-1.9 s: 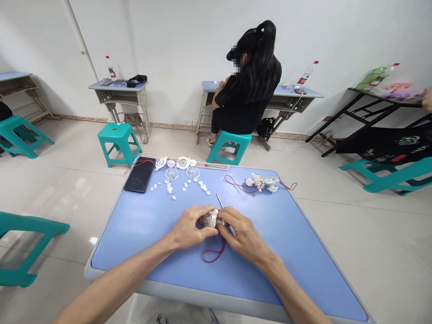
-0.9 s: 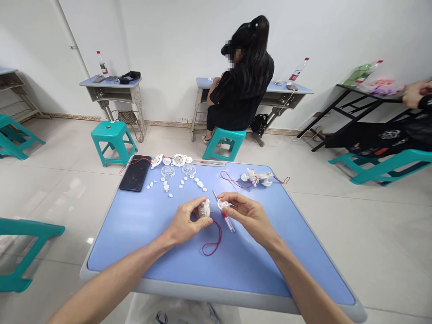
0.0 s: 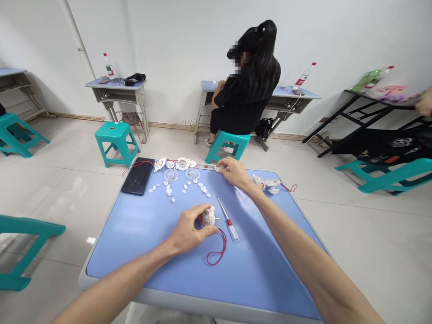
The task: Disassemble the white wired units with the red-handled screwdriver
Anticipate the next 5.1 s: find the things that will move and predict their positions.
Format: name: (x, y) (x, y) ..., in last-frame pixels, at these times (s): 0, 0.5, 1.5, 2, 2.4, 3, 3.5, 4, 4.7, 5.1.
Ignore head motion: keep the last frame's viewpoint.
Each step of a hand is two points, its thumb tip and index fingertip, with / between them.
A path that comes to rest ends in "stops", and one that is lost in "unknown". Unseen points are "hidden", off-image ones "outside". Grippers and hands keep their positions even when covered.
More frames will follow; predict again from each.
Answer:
white round unit with red wire: (209, 216) (209, 217) (209, 217) (210, 216) (210, 215) (213, 217) (217, 219) (214, 222) (214, 228) (214, 226)
left hand: (218, 229)/(214, 208) (219, 229)/(215, 208) (219, 230)/(215, 208) (219, 229)/(215, 210) (219, 228)/(215, 208) (224, 232)/(218, 209) (226, 234)/(221, 210) (220, 235)/(218, 213) (219, 250)/(222, 211) (222, 252)/(219, 214)
right hand: (220, 170)/(217, 169) (221, 170)/(216, 167) (223, 170)/(219, 160) (227, 207)/(227, 201) (232, 220)/(226, 217) (228, 217)/(227, 213) (223, 222)/(221, 212) (224, 230)/(221, 218) (214, 235)/(209, 218) (213, 232)/(215, 222)

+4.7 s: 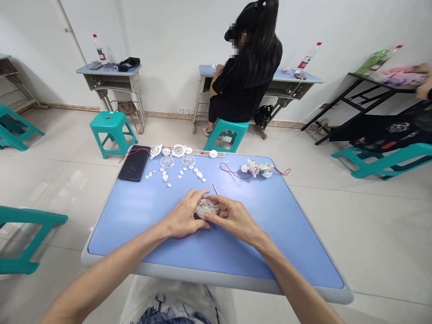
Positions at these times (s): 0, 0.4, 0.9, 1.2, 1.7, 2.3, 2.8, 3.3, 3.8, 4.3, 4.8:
red and clear handled screwdriver: (217, 193) (217, 193) (217, 193) (217, 193) (224, 206) (224, 207) (245, 192) (226, 190) (223, 192) stops
left hand: (210, 228)/(214, 193) (213, 229)/(211, 196) (213, 223)/(213, 200) (213, 226)/(210, 198) (212, 222)/(209, 198) (211, 219)/(208, 197) (211, 216)/(209, 192) stops
right hand: (205, 214)/(202, 200) (205, 212)/(207, 204) (204, 211)/(208, 204) (232, 195)/(225, 193) (231, 207)/(221, 214) (232, 212)/(223, 220) (249, 192)/(246, 185) (231, 189)/(236, 174) (227, 190)/(231, 176) (222, 190)/(225, 175) (221, 186)/(226, 176)

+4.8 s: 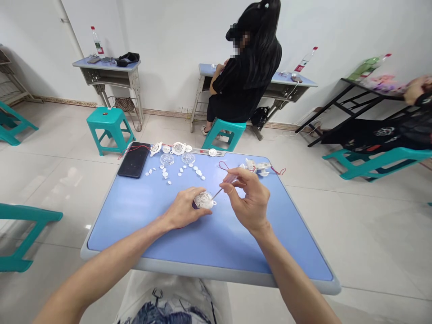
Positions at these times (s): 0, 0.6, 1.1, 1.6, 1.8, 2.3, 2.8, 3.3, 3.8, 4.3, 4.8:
right hand: (223, 183)/(228, 174) (224, 184)/(225, 177) (227, 186)/(225, 179) (231, 187)/(227, 177) (222, 189)/(223, 182) (230, 187)/(232, 178) (223, 190)/(229, 183) (223, 188)/(228, 182) (226, 190)/(228, 175) (229, 186)/(238, 173) (227, 185)/(233, 181)

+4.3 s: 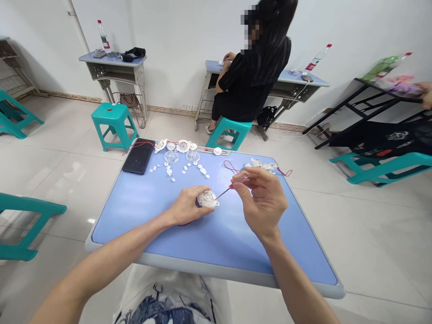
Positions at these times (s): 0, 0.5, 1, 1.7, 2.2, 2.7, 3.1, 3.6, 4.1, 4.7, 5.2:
red and clear handled screwdriver: (231, 186) (231, 187) (231, 188) (230, 188) (230, 188) (231, 188) (232, 187) (234, 187) (234, 187) (255, 184) (263, 179)
right hand: (236, 184)/(245, 170) (233, 183)/(241, 179) (234, 184)/(235, 176) (237, 185)/(237, 174) (239, 184)/(237, 172) (235, 185)/(235, 178) (239, 185)/(238, 176) (236, 186)/(237, 180) (240, 186)/(239, 180) (265, 178)/(274, 169) (262, 181)/(266, 180)

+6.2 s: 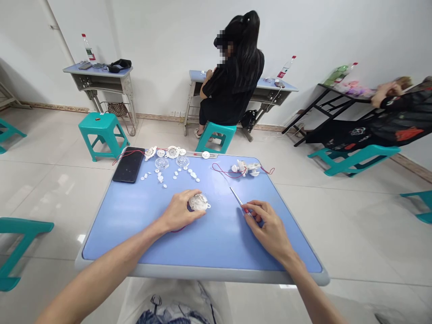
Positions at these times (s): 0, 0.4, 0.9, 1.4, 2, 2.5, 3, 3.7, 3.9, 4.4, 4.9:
red and clear handled screwdriver: (245, 210) (230, 192) stops
right hand: (246, 213)/(241, 208) (240, 211)/(244, 208) (233, 198)/(232, 198) (207, 202)/(209, 203) (207, 201)/(208, 205) (209, 203)/(205, 204) (209, 201)/(206, 204) (207, 201)/(209, 206) (208, 201)/(206, 205) (210, 203)/(202, 201) (208, 200)/(206, 204)

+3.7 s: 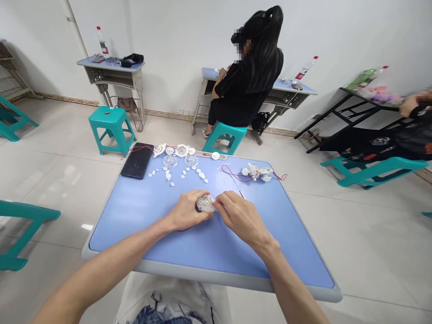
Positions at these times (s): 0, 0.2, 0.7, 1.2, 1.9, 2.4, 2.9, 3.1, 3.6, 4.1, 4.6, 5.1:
right hand: (216, 201)/(217, 207) (217, 202)/(214, 206) (219, 204)/(211, 202) (217, 201)/(214, 205) (222, 204)/(212, 203) (214, 205)/(217, 206) (217, 201)/(217, 208) (217, 202)/(216, 208) (225, 164)/(220, 164) (216, 162)/(214, 162) stops

